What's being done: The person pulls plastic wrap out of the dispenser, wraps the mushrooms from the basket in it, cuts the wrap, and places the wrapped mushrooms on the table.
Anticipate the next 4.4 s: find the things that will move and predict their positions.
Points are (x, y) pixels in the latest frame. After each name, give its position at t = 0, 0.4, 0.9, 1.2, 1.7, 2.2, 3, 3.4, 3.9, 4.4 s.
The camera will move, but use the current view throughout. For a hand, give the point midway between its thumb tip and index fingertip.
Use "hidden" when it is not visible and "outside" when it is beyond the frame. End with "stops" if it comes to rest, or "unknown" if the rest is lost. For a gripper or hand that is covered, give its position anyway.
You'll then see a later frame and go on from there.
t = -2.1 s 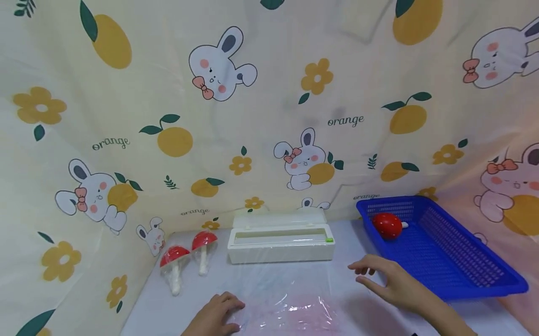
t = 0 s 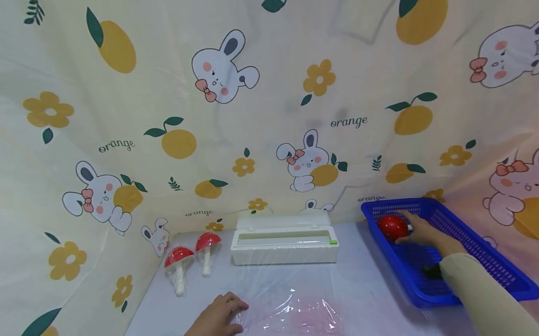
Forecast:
red-capped toy mushroom: (394, 228) (394, 227) (395, 227) (395, 223) (394, 213) (380, 205) (333, 238) (305, 269) (287, 284) (283, 288)
right hand: (401, 228) (403, 228) (404, 228) (405, 225) (404, 213) (391, 207) (343, 239) (313, 266) (294, 281) (289, 285)

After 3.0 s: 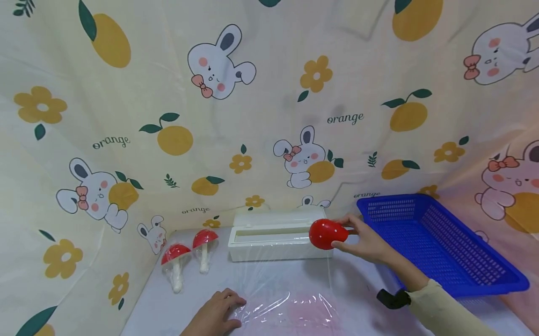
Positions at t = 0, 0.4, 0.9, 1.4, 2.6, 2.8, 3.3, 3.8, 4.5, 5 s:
red-capped toy mushroom: (329, 234) (302, 265) (285, 279) (281, 283) (284, 285) (284, 285) (284, 285) (285, 283) (284, 277) (285, 275)
clear plastic wrap sheet: (286, 301) (285, 301) (285, 303) (284, 305) (286, 304) (286, 304) (290, 301) (292, 294) (292, 279) (290, 276)
left hand: (249, 315) (248, 315) (246, 321) (246, 322) (252, 300) (255, 292) (269, 277) (276, 271) (278, 276) (281, 275)
right hand: (339, 235) (310, 262) (291, 277) (286, 281) (320, 307) (329, 317) (334, 317) (331, 303) (317, 269) (308, 274)

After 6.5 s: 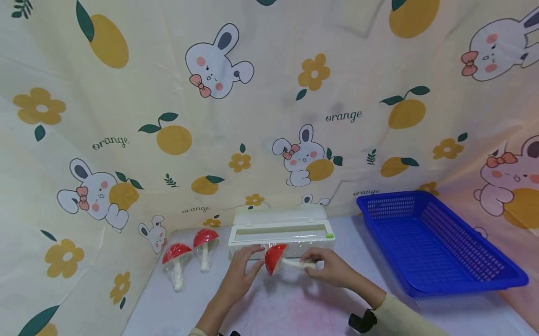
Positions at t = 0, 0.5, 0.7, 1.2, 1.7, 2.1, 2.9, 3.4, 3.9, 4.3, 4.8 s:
red-capped toy mushroom: (281, 260) (281, 255) (280, 254) (280, 253) (278, 254) (277, 251) (277, 241) (276, 233) (275, 220) (275, 214) (275, 206)
clear plastic wrap sheet: (287, 260) (287, 255) (286, 254) (285, 253) (284, 254) (284, 251) (284, 243) (282, 235) (282, 223) (281, 217) (282, 212)
left hand: (270, 254) (274, 257) (275, 257) (275, 255) (276, 255) (275, 252) (275, 242) (272, 235) (271, 223) (271, 216) (270, 210)
right hand: (308, 268) (306, 260) (305, 257) (304, 255) (303, 256) (303, 246) (305, 246) (303, 236) (301, 222) (302, 214) (302, 207)

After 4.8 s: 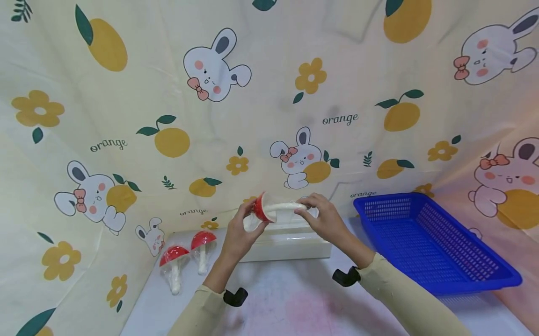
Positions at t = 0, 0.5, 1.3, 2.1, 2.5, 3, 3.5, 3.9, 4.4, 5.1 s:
red-capped toy mushroom: (272, 207) (271, 203) (271, 231) (270, 261) (272, 267) (272, 268) (272, 264) (272, 259) (274, 252) (272, 243)
clear plastic wrap sheet: (280, 214) (279, 210) (279, 231) (278, 259) (279, 264) (280, 264) (280, 260) (280, 257) (281, 251) (279, 244)
left hand: (268, 211) (267, 207) (266, 235) (268, 262) (269, 266) (271, 264) (271, 258) (269, 253) (267, 251) (269, 242)
right hand: (299, 208) (300, 203) (301, 232) (302, 266) (302, 273) (299, 280) (299, 271) (299, 264) (300, 258) (296, 247)

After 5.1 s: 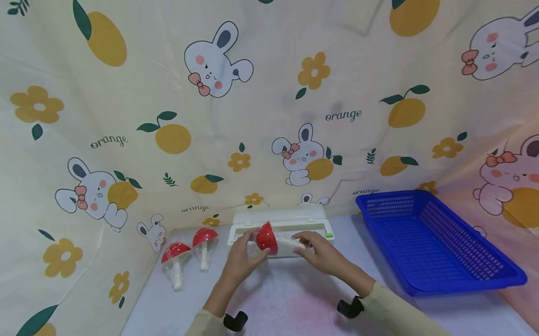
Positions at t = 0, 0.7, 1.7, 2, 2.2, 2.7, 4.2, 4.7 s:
red-capped toy mushroom: (274, 241) (271, 225) (272, 251) (272, 260) (272, 262) (274, 264) (275, 269) (273, 270)
clear plastic wrap sheet: (281, 242) (280, 227) (279, 249) (279, 257) (279, 260) (280, 262) (280, 267) (280, 269)
left hand: (270, 239) (267, 224) (269, 252) (270, 258) (269, 260) (268, 264) stops
right hand: (298, 245) (301, 229) (302, 253) (301, 261) (301, 266) (301, 268) (306, 265) (321, 244)

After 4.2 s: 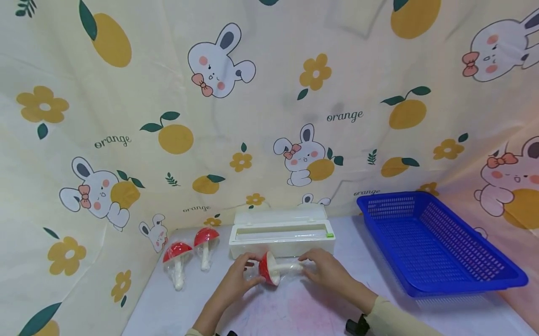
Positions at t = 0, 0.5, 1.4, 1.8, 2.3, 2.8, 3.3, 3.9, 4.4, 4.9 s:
clear plastic wrap sheet: (282, 265) (281, 267) (297, 264) stops
left hand: (268, 268) (267, 266) (296, 240) (308, 236) (318, 232) (330, 233) (331, 234) stops
right hand: (307, 265) (322, 244) (327, 232) stops

